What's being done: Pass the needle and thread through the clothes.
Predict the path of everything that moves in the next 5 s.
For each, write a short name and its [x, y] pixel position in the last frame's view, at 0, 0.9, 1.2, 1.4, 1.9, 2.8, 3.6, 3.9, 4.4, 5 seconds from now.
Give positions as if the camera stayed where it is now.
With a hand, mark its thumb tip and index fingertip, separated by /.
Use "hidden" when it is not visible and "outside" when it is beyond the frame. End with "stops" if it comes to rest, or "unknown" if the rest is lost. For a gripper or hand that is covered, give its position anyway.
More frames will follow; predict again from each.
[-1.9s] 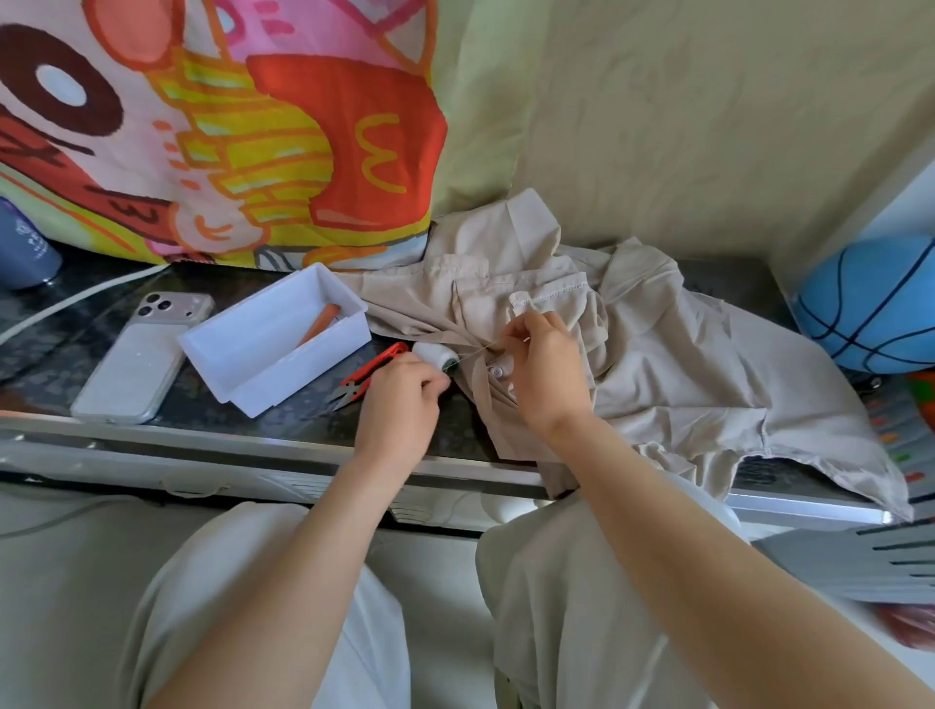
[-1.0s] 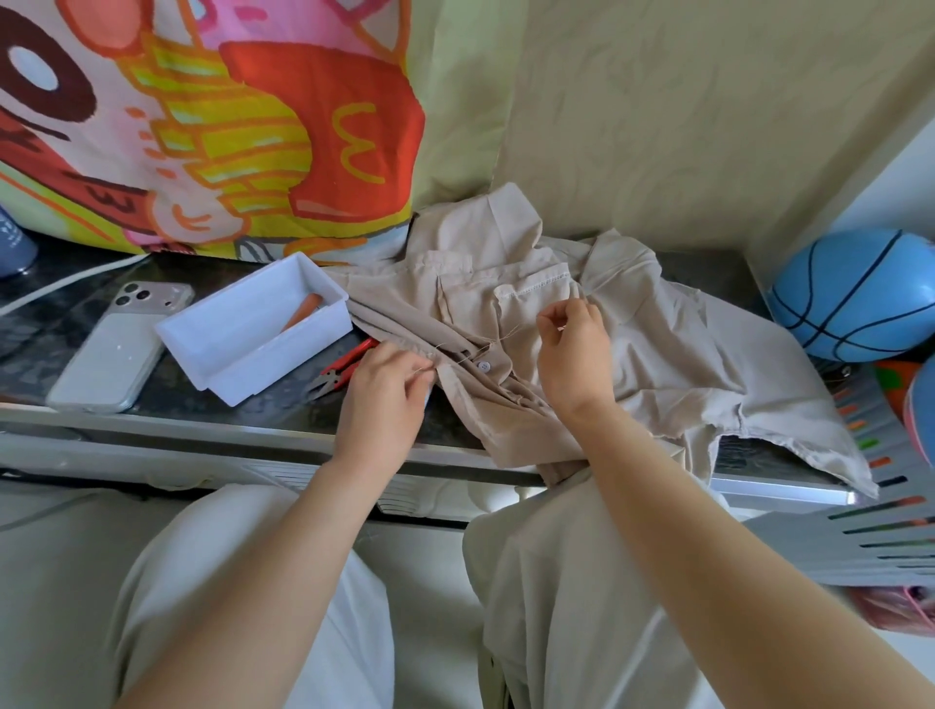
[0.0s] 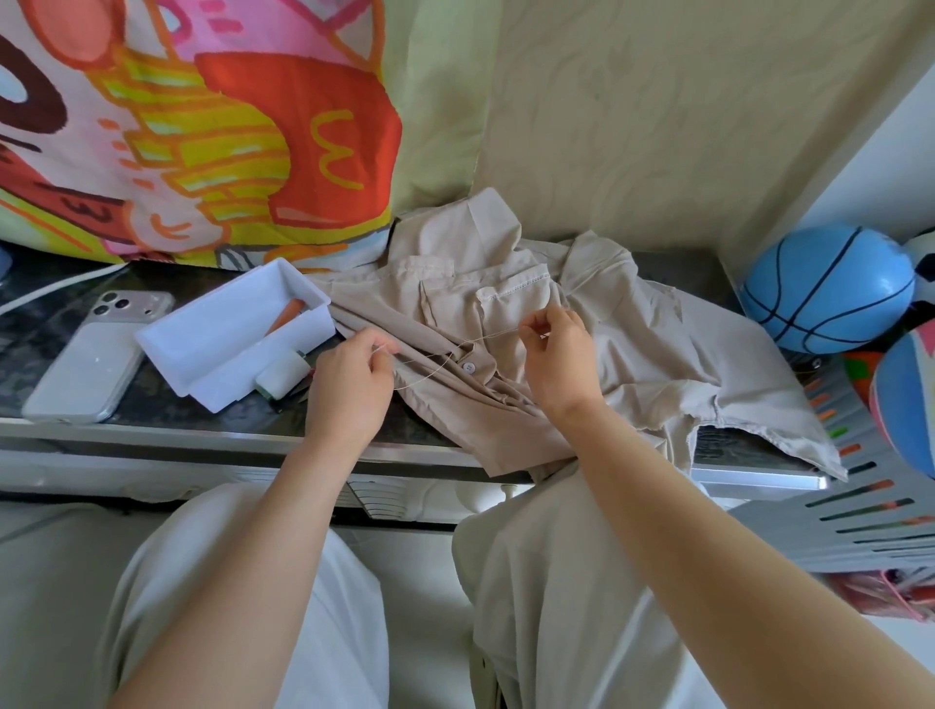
needle with white thread: [460, 344] [495, 355] [511, 346] [511, 346] [545, 331] [541, 339] [524, 345] [532, 353] [578, 341] [564, 351]
left hand: [373, 342]/[394, 342] [405, 375]/[422, 399] [379, 369]/[359, 390] [357, 319]/[334, 287] [527, 317]/[538, 302] [521, 329]/[524, 334] [444, 316]/[449, 311] [483, 330]/[496, 309] [582, 349]/[584, 326] [545, 340]/[549, 349]
right hand: [529, 324]/[521, 328] [560, 337]/[549, 338] [562, 338]/[552, 337] [558, 339]/[548, 338] [560, 335]/[551, 335] [558, 336]/[553, 338] [604, 340]/[593, 340] [600, 335]/[588, 339] [591, 331]/[592, 317] [584, 344]/[596, 326]

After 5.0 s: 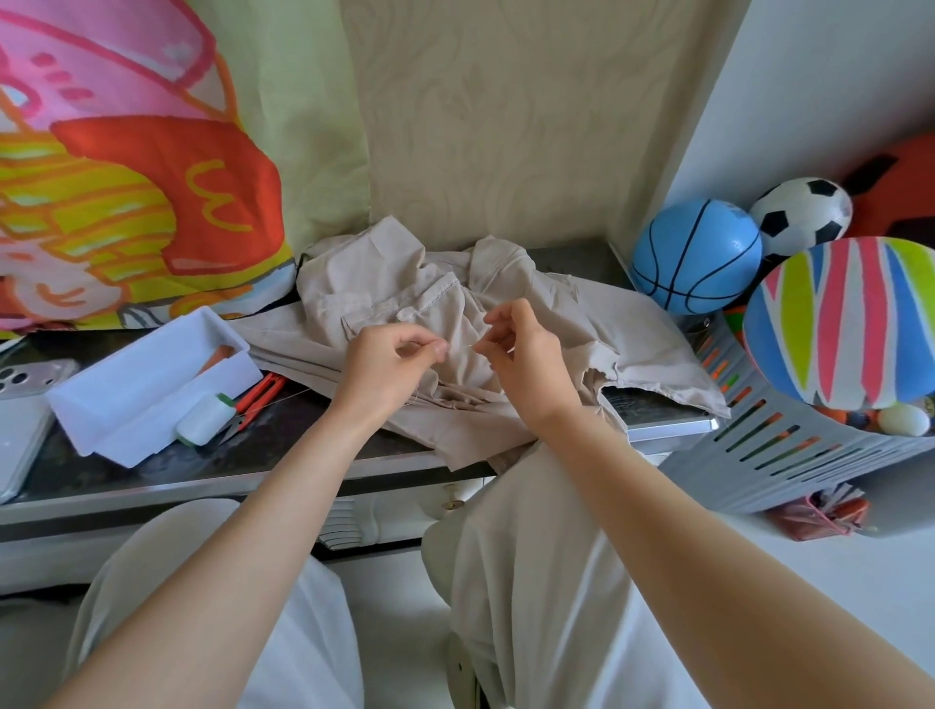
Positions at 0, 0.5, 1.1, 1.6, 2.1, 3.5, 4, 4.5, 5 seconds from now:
white thread spool with green core: [206, 420] [210, 443] [208, 490] [212, 473] [207, 450] hidden hidden hidden hidden
beige button shirt: [482, 333] [482, 333] [479, 342] [474, 342] [473, 341] [462, 343] [468, 341] stops
needle with white thread: [462, 348] [455, 352] [387, 404] [380, 420] [332, 442] [302, 440] [298, 441] [303, 428] [347, 398]
left hand: [441, 340]/[447, 348] [403, 344]/[408, 357] [365, 419]/[367, 428] [367, 428]/[366, 434] [328, 410]/[330, 411] [279, 458]/[272, 450] [277, 449]/[273, 443] [234, 453]/[235, 419] [286, 402]/[291, 373]
right hand: [479, 338]/[487, 320] [518, 338]/[517, 333] [414, 411]/[397, 382] [396, 411]/[391, 388] [352, 421]/[349, 413] [422, 386]/[397, 331] [451, 373]/[410, 335] [462, 370]/[441, 352] [439, 350]/[433, 354]

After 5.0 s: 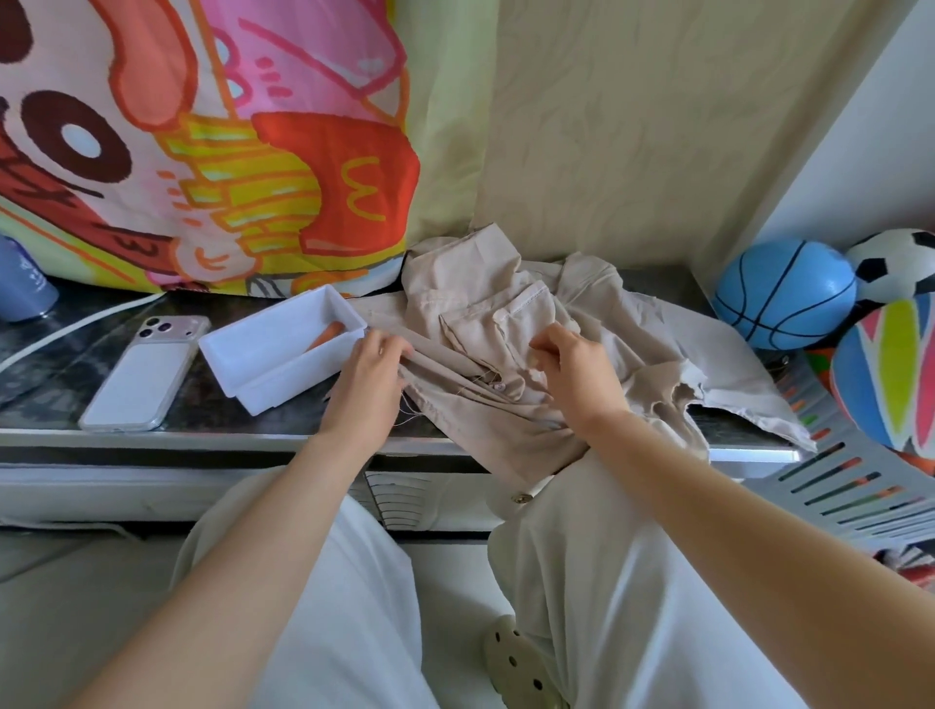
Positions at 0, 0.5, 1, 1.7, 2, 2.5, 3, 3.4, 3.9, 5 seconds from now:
white thread spool with green core: hidden [404, 376] [408, 377] [412, 378] [384, 367] [361, 369] [336, 371] stops
needle with white thread: [453, 380] [522, 378] [518, 346] [453, 382] [427, 387] [403, 393] [445, 384] [457, 380] [418, 383] [428, 364]
left hand: [400, 377]/[407, 351] [519, 374]/[513, 349] [469, 329]/[465, 346] [415, 392]/[413, 364] [395, 379]/[382, 357] [366, 370]/[368, 387] [391, 346]/[403, 367] [394, 339]/[410, 360] [406, 350]/[421, 360] [426, 361]/[432, 373]
right hand: [543, 348]/[535, 352] [537, 369]/[526, 372] [585, 349]/[569, 349] [523, 384]/[498, 365] [470, 398]/[455, 370] [469, 372]/[447, 366] [526, 378]/[501, 374] [559, 381]/[521, 347] [433, 389]/[428, 402] [425, 366]/[426, 376]

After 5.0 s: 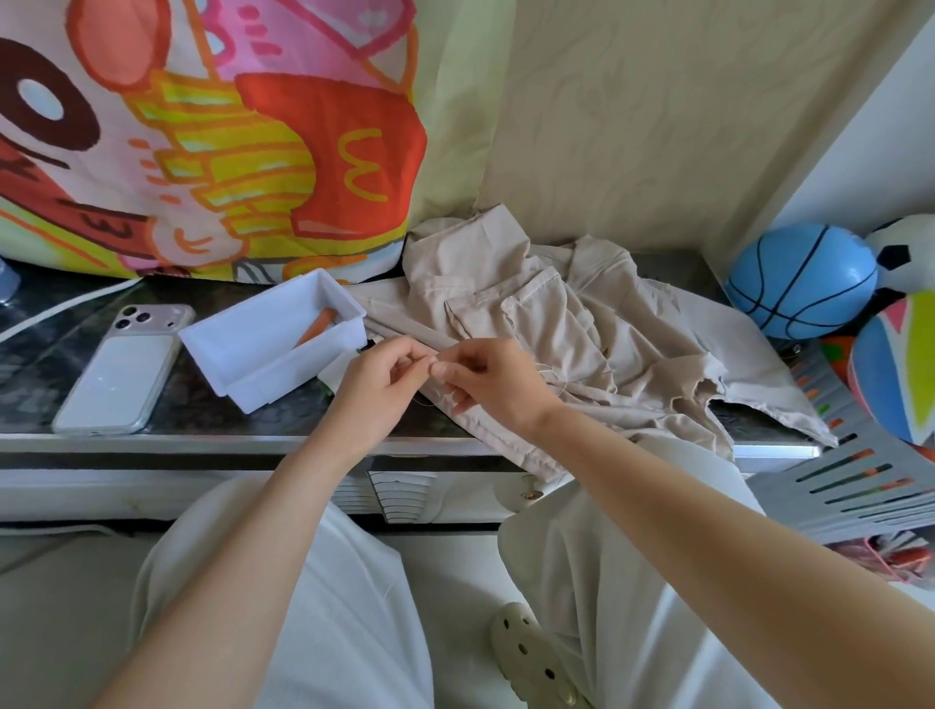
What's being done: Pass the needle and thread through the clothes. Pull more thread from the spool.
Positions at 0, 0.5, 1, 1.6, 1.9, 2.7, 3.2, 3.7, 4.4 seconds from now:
white thread spool with green core: [336, 371] hidden hidden [350, 364] [355, 362] [365, 371] [360, 370] [376, 372] [383, 383]
needle with white thread: [435, 361] [394, 380] [373, 345] [391, 378] [407, 368] [449, 340] [423, 383] [404, 377] [433, 348]
left hand: [434, 358]/[440, 371] [353, 347]/[353, 362] [378, 347]/[385, 344] [365, 378]/[348, 339] [368, 370]/[356, 336] [376, 356]/[389, 350] [363, 349]/[375, 346] [376, 345]/[403, 362] [391, 349]/[396, 371]
right hand: [432, 364]/[432, 374] [417, 359]/[415, 379] [374, 326]/[365, 362] [418, 362]/[408, 370] [381, 374]/[376, 353] [521, 332]/[508, 344] [519, 333]/[525, 297] [403, 394]/[402, 399] [481, 337]/[475, 352]

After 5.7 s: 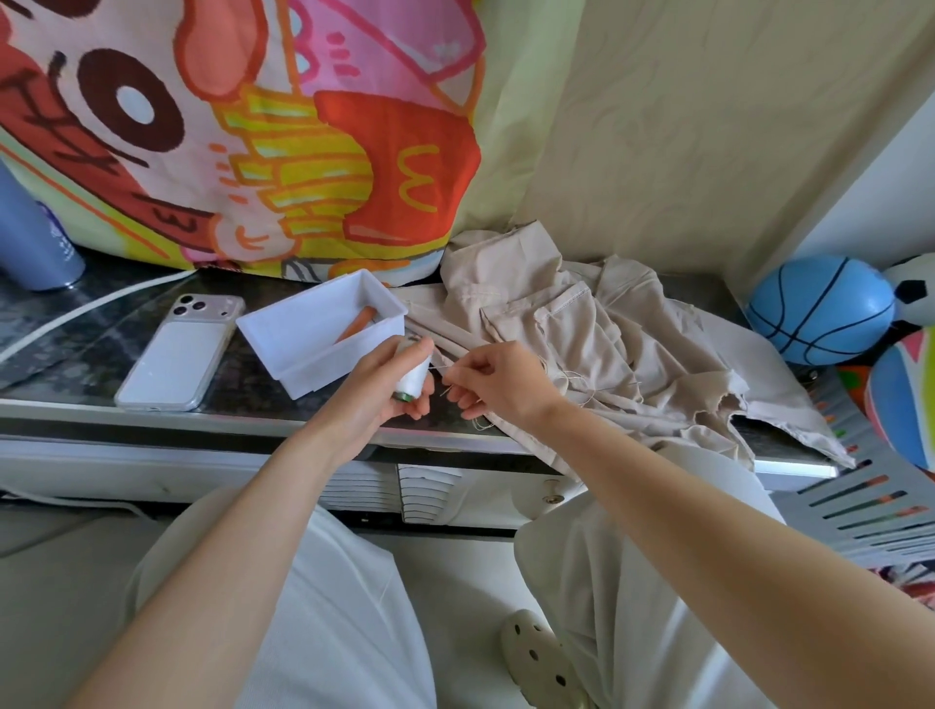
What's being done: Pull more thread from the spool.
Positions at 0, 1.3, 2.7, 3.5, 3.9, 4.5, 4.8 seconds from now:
white thread spool with green core: [411, 371] [397, 392] [390, 375] [398, 375] [390, 395] [375, 387] [340, 384]
needle with white thread: [440, 371] [481, 376] [478, 354] [427, 373] [425, 388] [410, 402] [417, 400]
left hand: [433, 340]/[435, 359] [432, 387]/[425, 374] [411, 350]/[413, 353] [407, 341]/[420, 354] [428, 375]/[423, 376] [409, 396]/[402, 383] [375, 390]/[365, 381]
right hand: [449, 371]/[445, 383] [566, 372]/[564, 395] [546, 356]/[540, 363] [432, 371]/[438, 351] [418, 385]/[414, 396] [407, 390]/[416, 405] [417, 356]/[409, 347]

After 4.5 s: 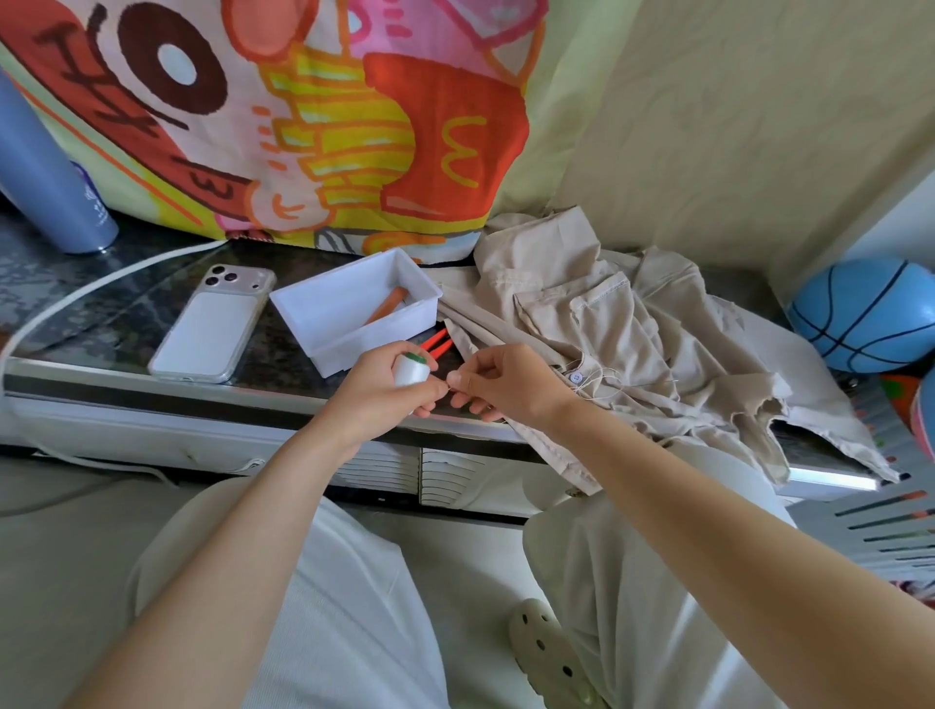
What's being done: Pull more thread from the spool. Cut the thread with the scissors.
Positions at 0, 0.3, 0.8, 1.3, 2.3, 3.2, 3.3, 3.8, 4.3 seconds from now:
white thread spool with green core: [412, 370] [377, 364] [363, 359] [366, 360] [380, 357] [399, 367] stops
red-handled scissors: [435, 345] [430, 351] [435, 363] [458, 284] [470, 342] [481, 366] [482, 369] [455, 392] [455, 389]
needle with white thread: [447, 387] [453, 386] [441, 384] [437, 383] [433, 373] [447, 369] [447, 368] [431, 373] [434, 372]
left hand: [445, 381]/[439, 367] [411, 373]/[402, 363] [396, 364]/[387, 354] [399, 367]/[393, 356] [408, 363]/[392, 343] [415, 378]/[411, 359] stops
right hand: [444, 375]/[453, 390] [453, 340]/[444, 330] [439, 356]/[436, 333] [455, 283]/[447, 297] [449, 368]/[463, 372] [466, 315]/[485, 351] [475, 335]/[474, 371] [450, 369]/[438, 400] [455, 367]/[448, 393]

